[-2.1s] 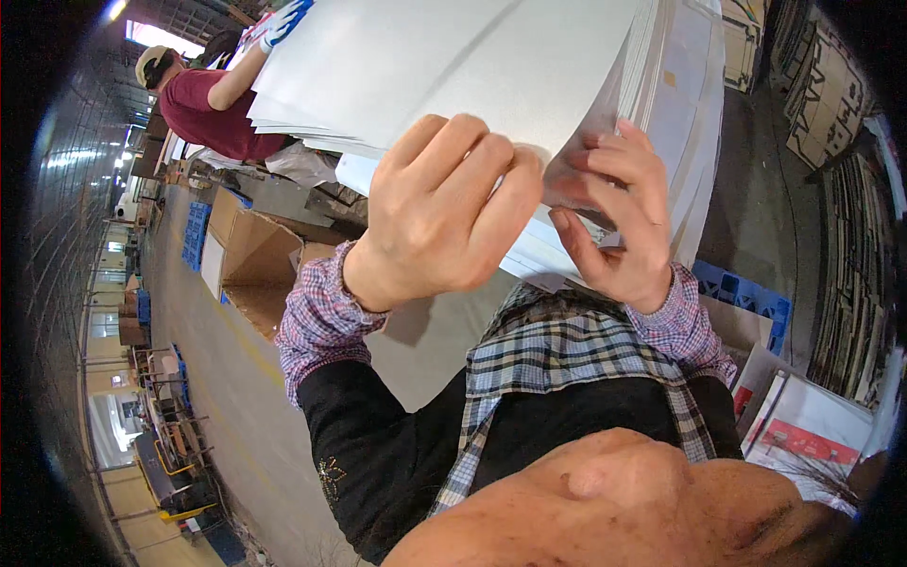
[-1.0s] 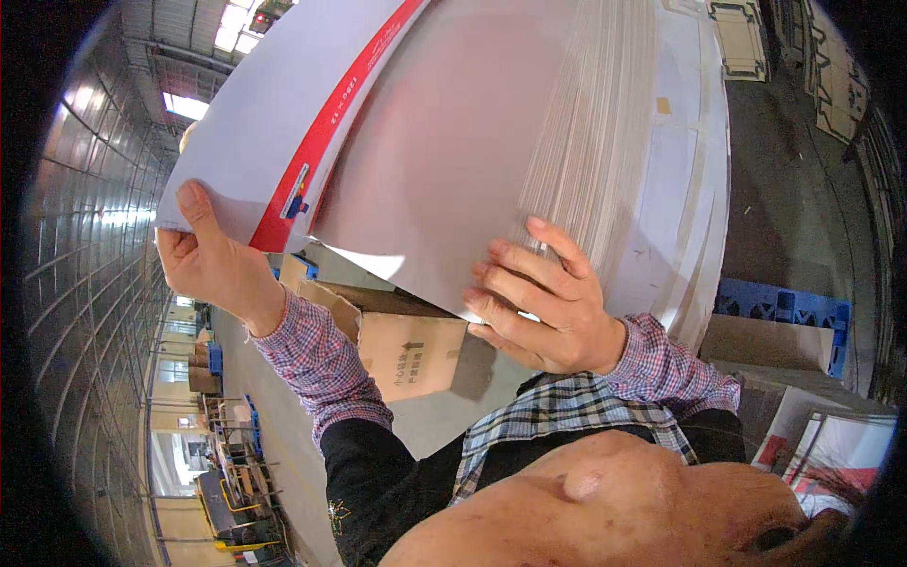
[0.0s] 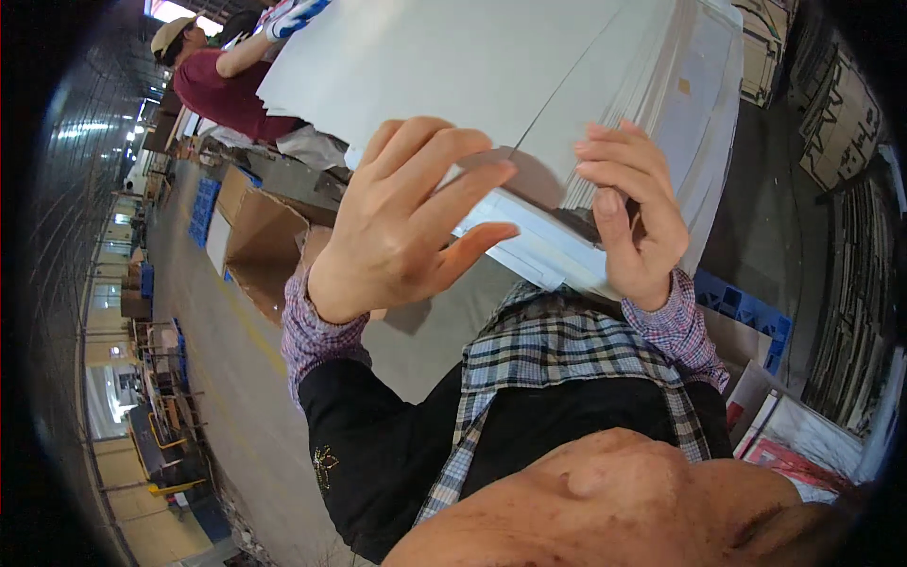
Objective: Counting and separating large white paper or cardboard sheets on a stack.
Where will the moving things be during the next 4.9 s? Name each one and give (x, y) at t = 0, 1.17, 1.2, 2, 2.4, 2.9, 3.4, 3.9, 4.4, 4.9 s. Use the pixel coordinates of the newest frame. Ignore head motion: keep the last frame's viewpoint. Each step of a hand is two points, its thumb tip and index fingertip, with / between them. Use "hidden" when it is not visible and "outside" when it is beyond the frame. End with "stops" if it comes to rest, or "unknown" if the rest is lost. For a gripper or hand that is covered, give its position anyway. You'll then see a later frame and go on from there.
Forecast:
left hand: (491, 226)/(500, 167) (509, 182)/(517, 160) (512, 187)/(522, 160) (530, 189)/(540, 169) (530, 210)/(549, 174) (538, 175)/(553, 158) (562, 176)/(581, 157) (532, 199)/(555, 161) (554, 190)/(570, 167) (537, 210)/(557, 168)
right hand: (580, 202)/(575, 175) (567, 209)/(570, 171) (574, 210)/(575, 171) (555, 210)/(564, 175) (574, 207)/(582, 165) (557, 210)/(572, 164) (556, 207)/(574, 165) (578, 205)/(582, 160) (562, 210)/(580, 170) (581, 210)/(585, 164)

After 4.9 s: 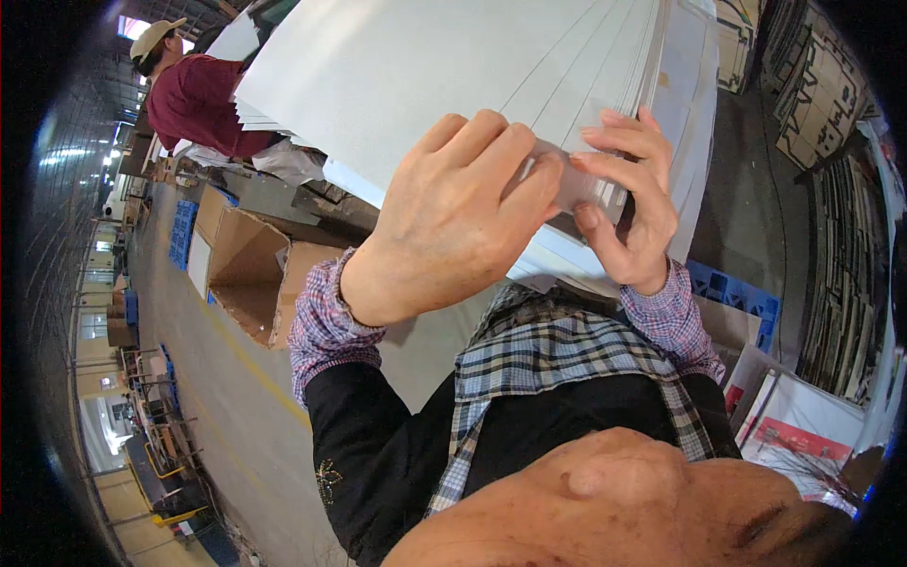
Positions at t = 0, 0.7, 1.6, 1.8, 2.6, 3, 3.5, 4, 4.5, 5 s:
large white cardboard sheets: (439, 71) (445, 56) (451, 69) (445, 71) (449, 66) (451, 73) (452, 55) (447, 63) stops
left hand: (528, 211)/(547, 166) (543, 182)/(549, 162) (527, 195)/(544, 168) (529, 210)/(548, 165) (520, 187)/(529, 174) (529, 199)/(545, 170) (550, 181)/(555, 163) (550, 165)/(568, 159) (539, 205)/(559, 165) (562, 180)/(578, 167)
right hand: (572, 208)/(574, 161) (556, 209)/(570, 157) (577, 207)/(583, 156) (565, 207)/(581, 149) (569, 202)/(575, 161) (573, 202)/(586, 152) (565, 203)/(568, 161) (555, 201)/(568, 154) (582, 202)/(586, 151) (562, 210)/(580, 169)

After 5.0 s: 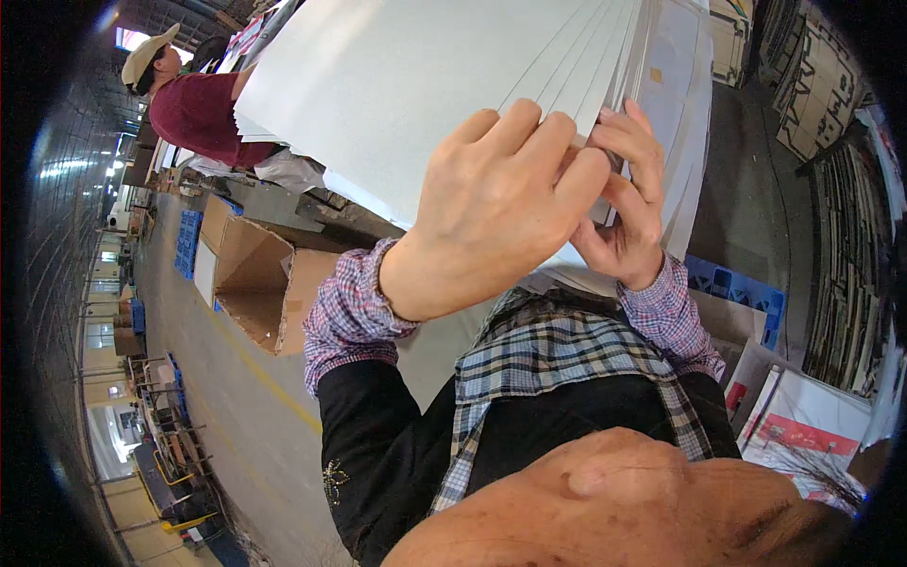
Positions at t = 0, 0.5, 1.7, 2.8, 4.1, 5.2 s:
left hand: (548, 181)/(562, 168) (530, 206)/(539, 172) (532, 207)/(541, 178) (528, 202)/(545, 170) (531, 202)/(541, 167) (527, 183)/(535, 162)
right hand: (551, 211)/(568, 170) (569, 206)/(573, 156) (566, 209)/(575, 154) (601, 203)/(588, 170) (567, 208)/(577, 161) (563, 210)/(580, 162)

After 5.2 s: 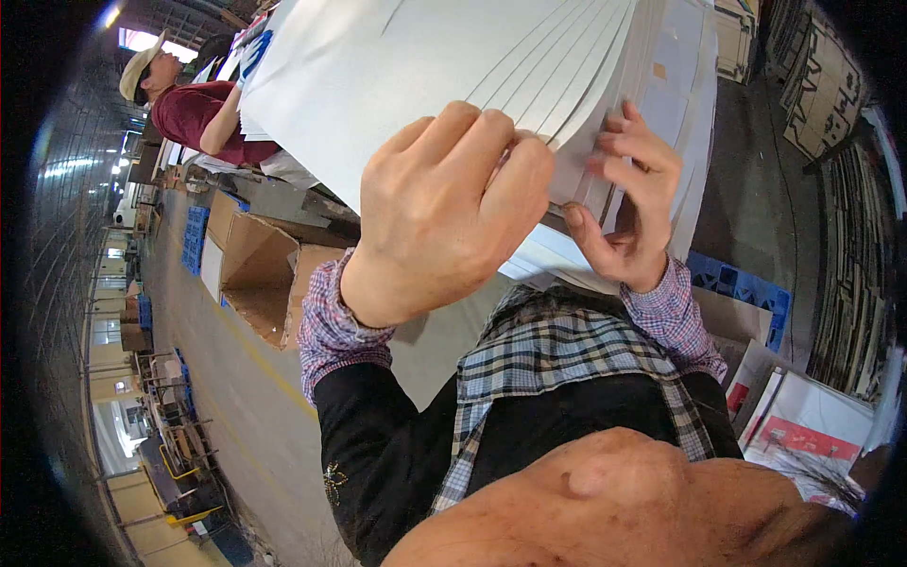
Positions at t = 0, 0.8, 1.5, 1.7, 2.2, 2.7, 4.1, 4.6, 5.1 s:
left hand: (520, 181)/(527, 160) (524, 199)/(525, 183) (545, 192)/(543, 176) (512, 190)/(524, 175) (529, 206)/(551, 167) (523, 171)/(552, 147) (527, 158)/(556, 123) (548, 168)/(574, 130) (551, 130)/(528, 142)
right hand: (559, 208)/(576, 159) (585, 204)/(586, 155) (553, 205)/(568, 165) (584, 199)/(583, 160) (604, 188)/(608, 144) (570, 174)/(582, 144) (576, 182)/(564, 147) (561, 190)/(559, 151) (550, 196)/(555, 153)

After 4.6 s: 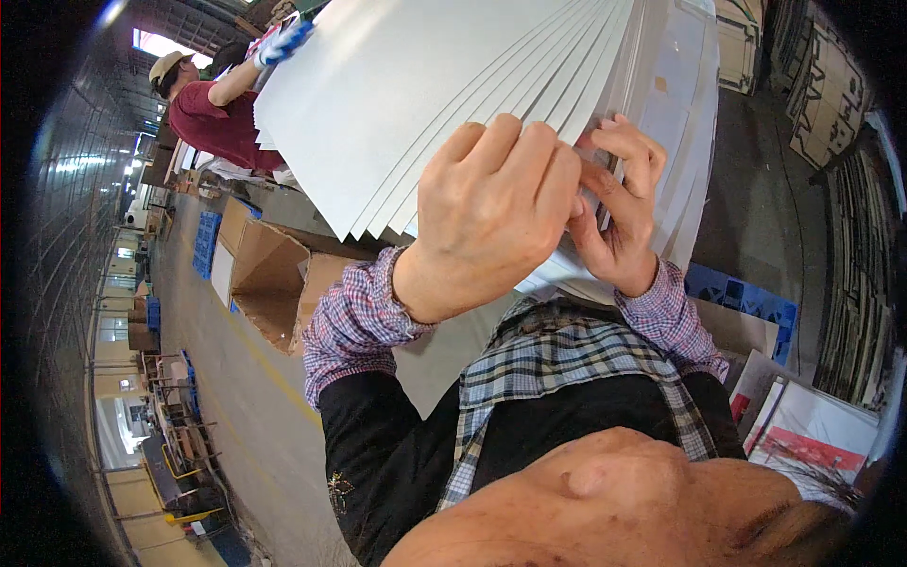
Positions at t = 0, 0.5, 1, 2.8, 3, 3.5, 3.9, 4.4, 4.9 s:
large white cardboard sheets: (432, 85) (425, 82) (424, 75) (425, 68) (428, 68) (435, 95) (436, 102) (441, 107) (448, 106)
left hand: (542, 180)/(564, 143) (544, 143)/(520, 155) (541, 131)/(506, 139) (512, 148)/(513, 136) (524, 158)/(523, 146) (522, 212)/(539, 177) (526, 216)/(543, 176) (502, 228)/(514, 191) (535, 229)/(549, 194)
right hand: (557, 201)/(554, 163) (546, 207)/(550, 165) (557, 199)/(581, 170) (542, 138)/(552, 126) (549, 150)/(557, 137) (587, 204)/(582, 181) (585, 208)/(584, 174) (648, 173)/(647, 167) (623, 197)/(627, 195)

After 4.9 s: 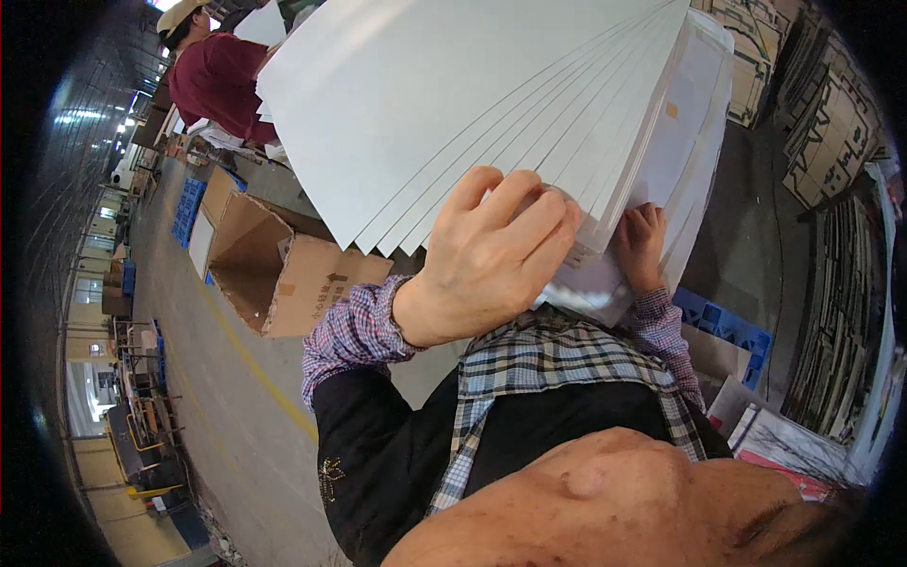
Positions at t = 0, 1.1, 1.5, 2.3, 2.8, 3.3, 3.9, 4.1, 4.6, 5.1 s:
large white cardboard sheets: (468, 102) (470, 78) stops
left hand: (547, 241)/(569, 209) (560, 281)/(553, 275) (567, 276)/(556, 273) (567, 275)/(556, 272) (573, 282)/(556, 273) (571, 279)/(557, 275) (570, 277)/(558, 274) (568, 278)/(556, 276) (562, 281)/(555, 275) (550, 275)/(535, 278)
right hand: (620, 215)/(624, 213) (629, 228)/(638, 198) (623, 235)/(643, 198) (620, 225)/(635, 195) (621, 227)/(637, 195) (621, 229)/(636, 195) (615, 227)/(632, 196) (621, 227)/(637, 198) (624, 220)/(630, 195) (616, 216)/(624, 196)

